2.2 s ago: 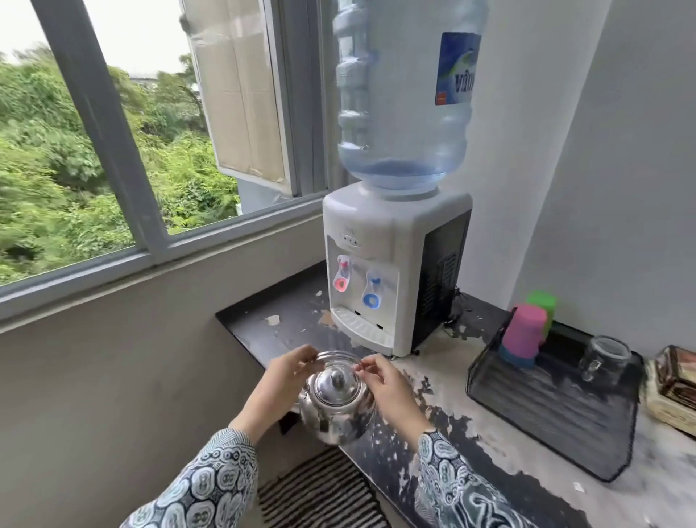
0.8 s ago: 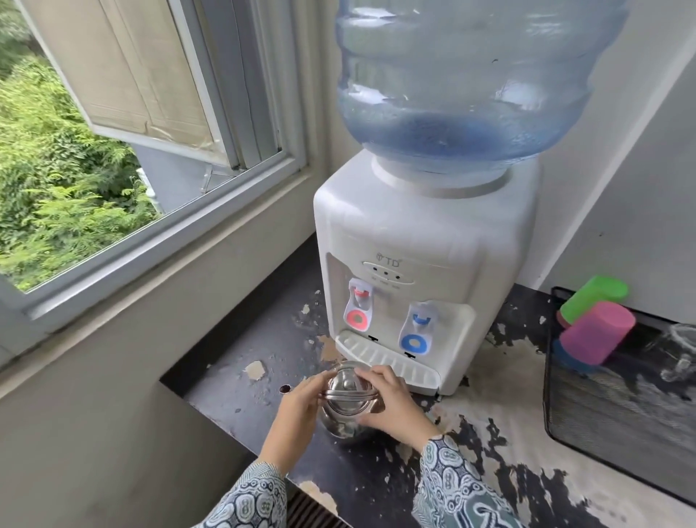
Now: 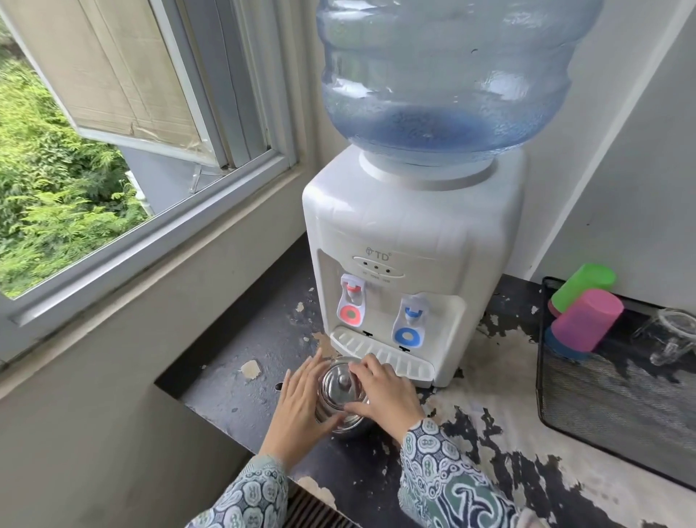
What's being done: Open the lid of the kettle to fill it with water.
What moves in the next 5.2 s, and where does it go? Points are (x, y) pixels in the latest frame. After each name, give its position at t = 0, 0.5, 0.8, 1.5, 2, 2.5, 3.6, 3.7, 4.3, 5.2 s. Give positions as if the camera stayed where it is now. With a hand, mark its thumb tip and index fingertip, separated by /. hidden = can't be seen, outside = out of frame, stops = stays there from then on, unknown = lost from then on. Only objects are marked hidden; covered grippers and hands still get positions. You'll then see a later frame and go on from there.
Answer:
small steel kettle: (344, 401) (342, 402) (341, 402) (341, 401) (340, 399) (345, 399) (343, 397) (341, 397) (336, 351) (338, 342)
round steel kettle lid: (343, 385) (339, 385) (340, 385) (343, 385) (343, 386) (374, 368) (422, 439) stops
left hand: (350, 412)/(334, 360) (358, 418)/(340, 359) (359, 413)/(340, 359) (357, 412)/(339, 356) (355, 415)/(337, 358) (356, 413)/(339, 357) (333, 453)/(327, 365) (321, 461)/(326, 366) (315, 366)/(328, 314) (322, 350)/(338, 305)
right hand: (343, 404)/(350, 360) (332, 383)/(344, 366) (332, 377)/(340, 372) (337, 376)/(345, 378) (338, 375)/(347, 379) (374, 371)/(380, 370) (374, 399)/(378, 381) (375, 398)/(376, 379) (377, 360)/(375, 345) (338, 304)/(334, 315)

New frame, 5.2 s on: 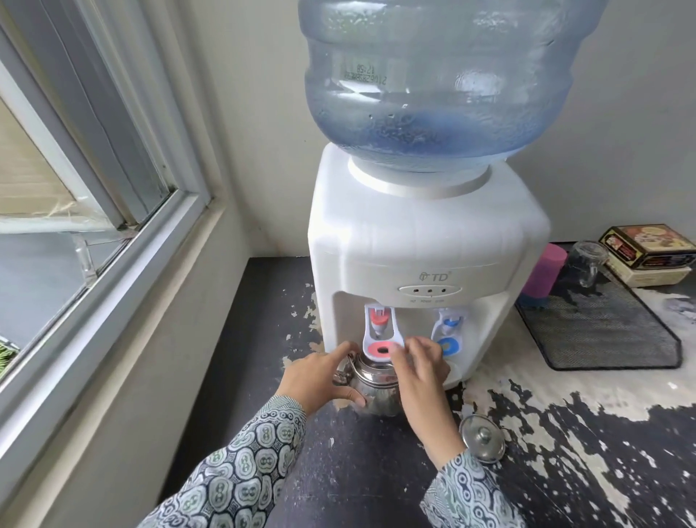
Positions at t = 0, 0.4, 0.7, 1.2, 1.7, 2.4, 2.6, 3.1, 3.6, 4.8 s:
left hand: (369, 402)/(355, 344) (367, 403)/(353, 345) (363, 404)/(350, 346) (361, 405)/(347, 352) (362, 405)/(348, 352) (361, 406)/(349, 353) (362, 406)/(348, 352) (361, 405)/(347, 349) (361, 405)/(350, 348) (353, 399)/(348, 341)
right hand: (385, 345)/(390, 359) (404, 376)/(408, 361) (400, 376)/(404, 353) (395, 371)/(399, 355) (394, 369)/(399, 353) (394, 374)/(397, 355) (395, 375)/(399, 356) (396, 372)/(398, 355) (393, 372)/(398, 354) (388, 345)/(394, 355)

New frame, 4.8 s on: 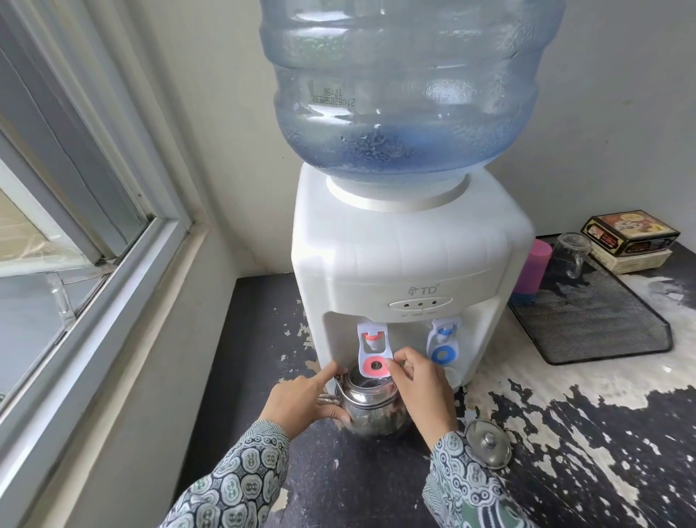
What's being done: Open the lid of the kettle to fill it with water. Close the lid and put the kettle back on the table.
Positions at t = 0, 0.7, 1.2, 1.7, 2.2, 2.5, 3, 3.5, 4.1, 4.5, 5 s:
small steel kettle: (372, 402) (393, 425) (404, 457) (407, 459) (407, 460) (400, 461) (397, 461) (401, 458) (402, 451) (401, 458) (406, 463)
round steel kettle lid: (488, 444) (488, 444) (488, 444) (480, 440) (467, 414) (407, 444) (399, 440) (398, 445) (400, 438) (401, 440) (408, 449)
left hand: (353, 421)/(344, 358) (366, 442)/(361, 392) (376, 477)/(367, 412) (387, 482)/(377, 413) (413, 498)/(383, 408) (411, 495)/(384, 407) (414, 498)/(382, 408) (412, 496)/(388, 410) (408, 504)/(391, 407) (391, 495)/(389, 404) (392, 442)/(392, 425)
right hand: (384, 360)/(391, 370) (419, 417)/(423, 394) (431, 454)/(436, 430) (471, 441)/(472, 418) (470, 416)/(465, 400) (409, 454)/(393, 433) (396, 458)/(387, 436) (390, 472)/(388, 429) (389, 452)/(397, 430) (384, 439)/(388, 411) (409, 395)/(397, 403)

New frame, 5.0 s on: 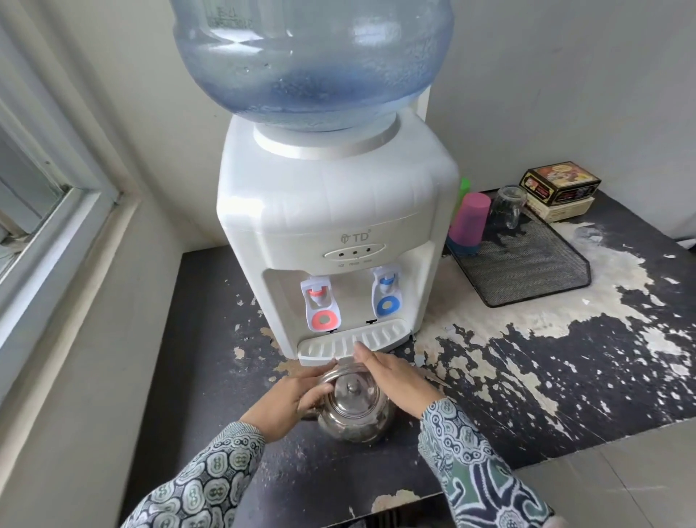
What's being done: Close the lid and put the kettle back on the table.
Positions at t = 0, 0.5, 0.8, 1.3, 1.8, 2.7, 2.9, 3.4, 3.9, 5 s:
small steel kettle: (355, 405) (366, 401) (449, 399) outside outside hidden hidden hidden hidden outside
round steel kettle lid: (353, 391) (367, 389) (455, 385) outside outside hidden hidden hidden hidden outside
left hand: (338, 386)/(344, 375) (354, 372)/(354, 379) (442, 368)/(440, 371) outside outside unknown
right hand: (354, 342)/(347, 353) (380, 368)/(370, 362) (469, 368)/(457, 358) outside outside unknown

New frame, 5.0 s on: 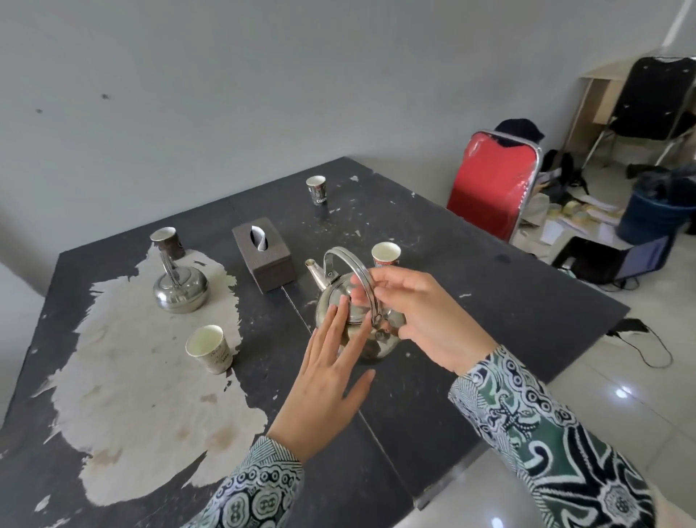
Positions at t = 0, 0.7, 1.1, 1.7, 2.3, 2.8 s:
small steel kettle: (359, 317) (363, 193) (345, 178) (345, 219) (347, 228) (350, 217)
round steel kettle lid: (358, 303) (357, 177) (338, 165) (340, 211) (344, 222) (346, 211)
left hand: (373, 368)/(369, 310) (372, 222)/(365, 182) (339, 197)/(338, 173) (347, 242)/(341, 219) (352, 251)/(344, 228) (347, 237)/(345, 218)
right hand: (374, 288)/(348, 285) (374, 149)/(355, 154) (341, 137)/(330, 146) (341, 198)/(333, 202) (361, 232)/(348, 225) (363, 214)/(351, 214)

